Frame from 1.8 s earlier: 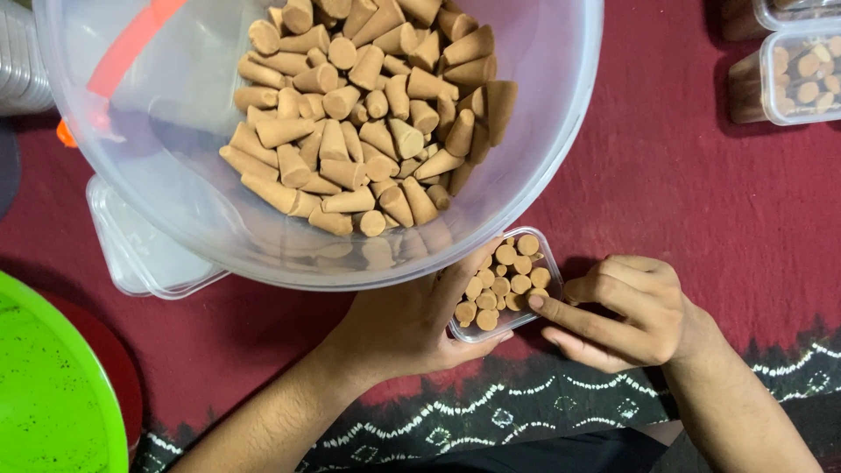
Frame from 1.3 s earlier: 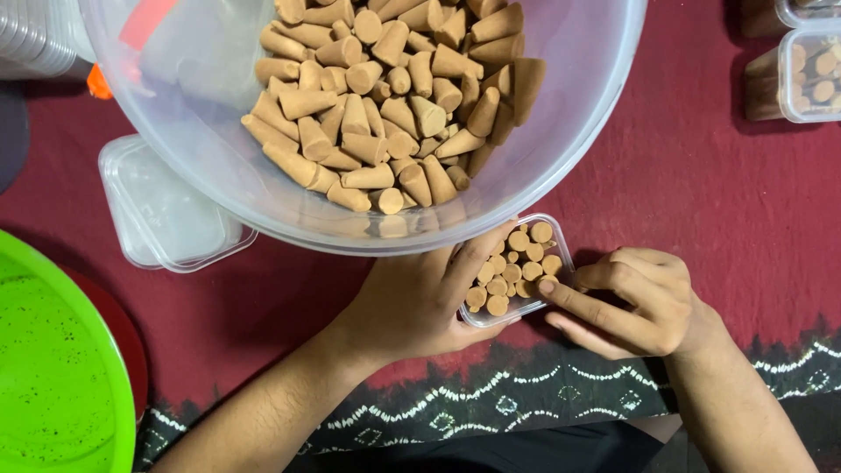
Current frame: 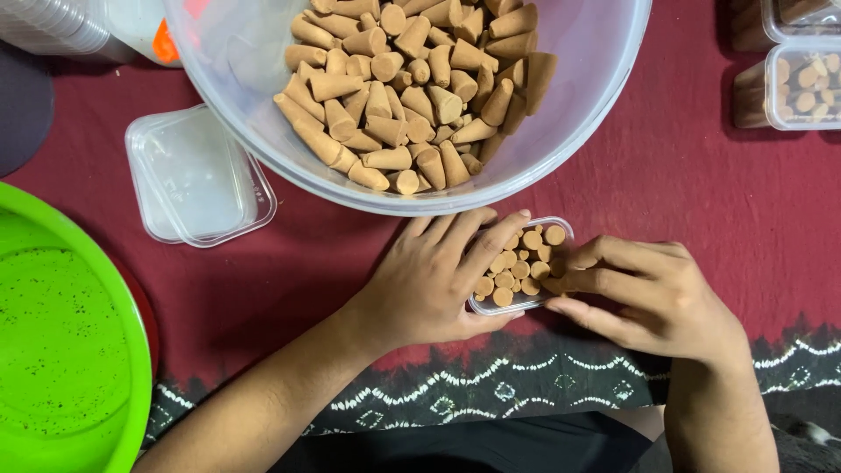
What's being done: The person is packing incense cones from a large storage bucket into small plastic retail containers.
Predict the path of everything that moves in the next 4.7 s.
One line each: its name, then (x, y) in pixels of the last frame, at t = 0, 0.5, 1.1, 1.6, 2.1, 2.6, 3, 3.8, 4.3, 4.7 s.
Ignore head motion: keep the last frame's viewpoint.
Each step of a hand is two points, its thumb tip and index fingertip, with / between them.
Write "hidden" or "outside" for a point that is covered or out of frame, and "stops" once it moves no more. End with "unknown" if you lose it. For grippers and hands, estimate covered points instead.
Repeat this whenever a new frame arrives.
small clear plastic container of incense cones: (518, 267) (520, 268) (520, 268) (530, 280) (531, 278) (540, 278) (536, 275) (549, 276) (543, 271) (545, 266)
tan incense cone: (552, 285) (528, 293) (526, 294) (526, 294) (526, 294) hidden hidden hidden (558, 278) (548, 280)
left hand: (526, 311)/(524, 215) (526, 308)/(525, 219) (526, 306)/(524, 216) (532, 334)/(558, 290) (546, 322)/(557, 293) (527, 294)/(531, 286) (526, 262)/(528, 260) (544, 284)/(546, 283) (554, 294)/(552, 295) (555, 292)/(550, 289)
right hand: (552, 309)/(553, 284) (534, 309)/(541, 289) (556, 314)/(558, 291) (627, 194)/(620, 180) (633, 210)/(627, 202) (636, 207)/(634, 198) (621, 217)/(611, 208) (607, 279)/(592, 272) (585, 305)/(584, 276) (574, 294)/(568, 285)

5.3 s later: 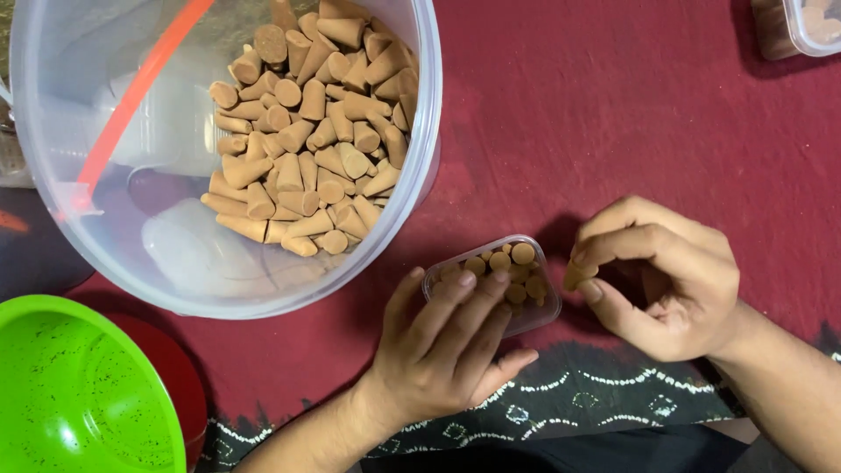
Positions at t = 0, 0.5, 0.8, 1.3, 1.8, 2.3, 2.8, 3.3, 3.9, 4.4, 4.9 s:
small clear plastic container of incense cones: (494, 288) (494, 281) (495, 282) (501, 281) (498, 280) (497, 283) (499, 281) (497, 287) (493, 300) (505, 331) (502, 358)
clear plastic container lid: (199, 278) (199, 278) (199, 278) (199, 278) (199, 278) (199, 278) (199, 278) (199, 278) (199, 278) (196, 269) (195, 261)
tan incense cone: (578, 273) (540, 293) (553, 292) (544, 307) (539, 308) (538, 306) (539, 304) hidden hidden hidden hidden
left hand: (545, 351)/(501, 308) (519, 326)/(527, 305) (530, 321)/(497, 327) (515, 321)/(520, 309) (524, 326)/(509, 310) (515, 320)/(523, 309) (512, 328)/(526, 307) (523, 345)/(519, 317) (284, 452)/(266, 438) (246, 324)/(248, 317) (235, 309)/(238, 303)
right hand: (582, 278)/(584, 265) (546, 300)/(544, 296) (560, 299)/(558, 291) (548, 317)/(548, 316) (532, 329)/(546, 314) (530, 321)/(554, 318) (543, 320)/(555, 317) (551, 333)/(545, 322) (559, 341)/(564, 278) (551, 355)/(522, 278) (551, 383)/(505, 309)

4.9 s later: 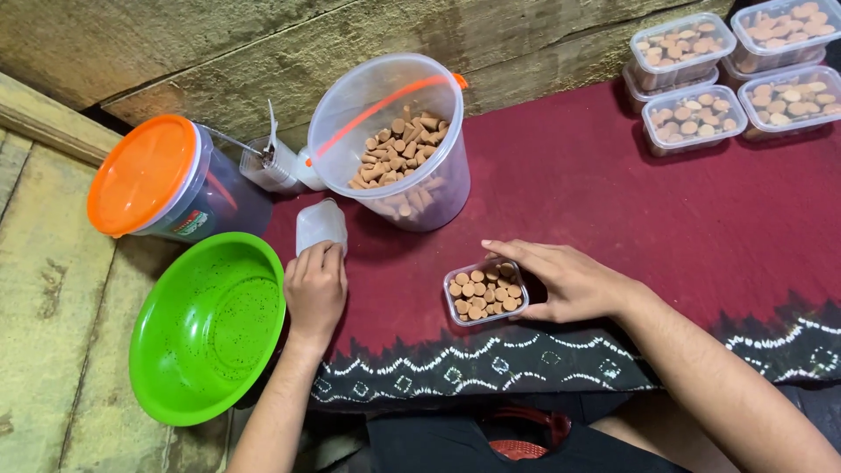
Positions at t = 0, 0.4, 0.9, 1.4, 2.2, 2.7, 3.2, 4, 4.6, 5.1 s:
small clear plastic container of incense cones: (486, 292) (487, 295) (481, 291) (488, 295) (481, 294) (480, 291) (482, 291) (491, 271) (511, 246) (504, 249)
clear plastic container lid: (323, 229) (383, 261) (481, 282) (488, 290) (480, 290) (478, 287) (480, 287) (490, 263) (511, 227) (502, 233)
left hand: (338, 252)/(341, 249) (373, 296)/(369, 293) (439, 281)/(440, 275) (452, 292)/(451, 276) (446, 288)/(446, 271) (465, 304)/(450, 265) (479, 322)/(458, 260) (487, 304)/(471, 239) (515, 260)/(496, 208) (504, 261)/(493, 228)
right hand: (517, 315)/(486, 241) (509, 330)/(483, 248) (504, 321)/(490, 254) (506, 325)/(502, 275) (499, 318)/(499, 285) (503, 324)/(500, 289) (500, 315)/(493, 285) (512, 319)/(504, 239) (526, 260)/(536, 213) (513, 261)/(516, 225)

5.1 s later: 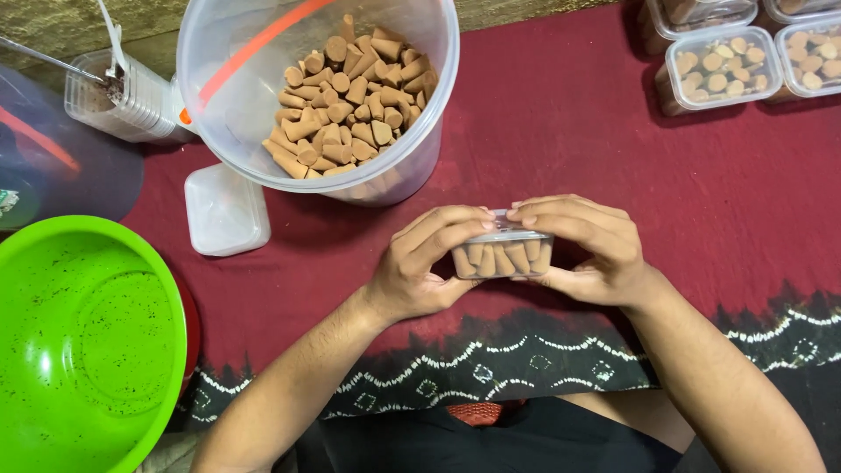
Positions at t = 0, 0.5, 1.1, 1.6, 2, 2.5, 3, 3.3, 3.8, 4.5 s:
small clear plastic container of incense cones: (501, 251) (499, 240) (500, 232) (493, 244) (495, 253) (502, 257) (497, 259) (494, 259) (478, 235) (482, 206)
clear plastic container lid: (501, 230) (498, 228) (500, 229) (493, 241) (495, 250) (502, 254) (497, 256) (495, 255) (479, 231) (482, 202)
left hand: (500, 267)/(492, 228) (491, 255)/(495, 241) (483, 258)/(450, 169) (437, 218)/(471, 192) (442, 225)/(482, 212) (491, 239)/(484, 220) (475, 227)/(485, 224) (458, 230)/(480, 223) (445, 215)/(453, 190) (482, 257)/(461, 190)
right hand: (512, 267)/(522, 223) (509, 286)/(523, 199) (533, 251)/(532, 171) (522, 225)/(495, 185) (526, 224)/(489, 207) (506, 236)/(506, 219) (526, 219)/(513, 216) (528, 219)/(500, 218) (482, 243)/(488, 167) (534, 145)/(480, 149)

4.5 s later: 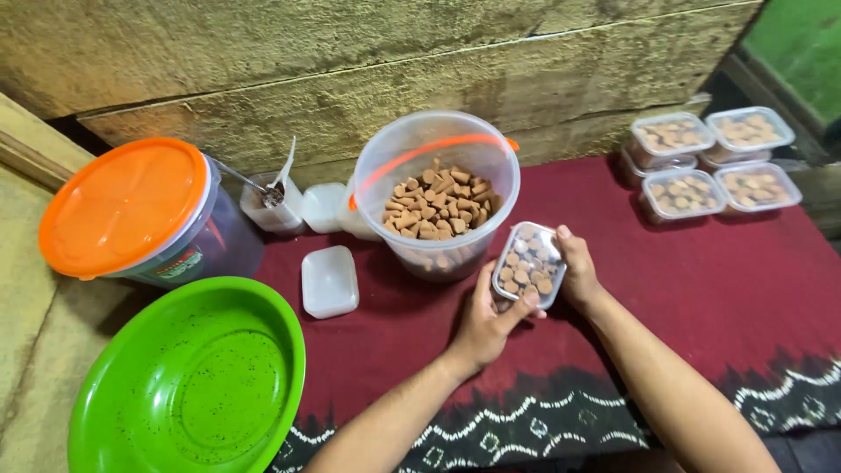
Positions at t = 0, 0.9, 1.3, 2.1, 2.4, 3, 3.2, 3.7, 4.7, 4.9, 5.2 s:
small clear plastic container of incense cones: (530, 267) (522, 263) (529, 261) (523, 263) (519, 260) (611, 195) (650, 172) (703, 157) (698, 174) stops
clear plastic container lid: (530, 264) (522, 260) (528, 259) (523, 261) (519, 258) (612, 193) (652, 170) (704, 155) (699, 171) stops
left hand: (536, 296)/(515, 255) (488, 266)/(508, 248) (515, 277)/(495, 234) (496, 277)/(506, 261) (486, 281)/(487, 260) (613, 229)/(572, 172) (645, 200)/(615, 138) (674, 190)/(677, 153) (672, 202)/(678, 166) stops
right hand: (563, 227)/(523, 232) (548, 235)/(516, 222) (555, 231)/(522, 225) (541, 263)/(542, 220) (533, 296)/(546, 224) (590, 236)/(659, 185) (624, 209)/(679, 165) (716, 172)/(743, 146) (734, 193)/(732, 176) (732, 197)/(730, 178) (728, 198)/(727, 179)

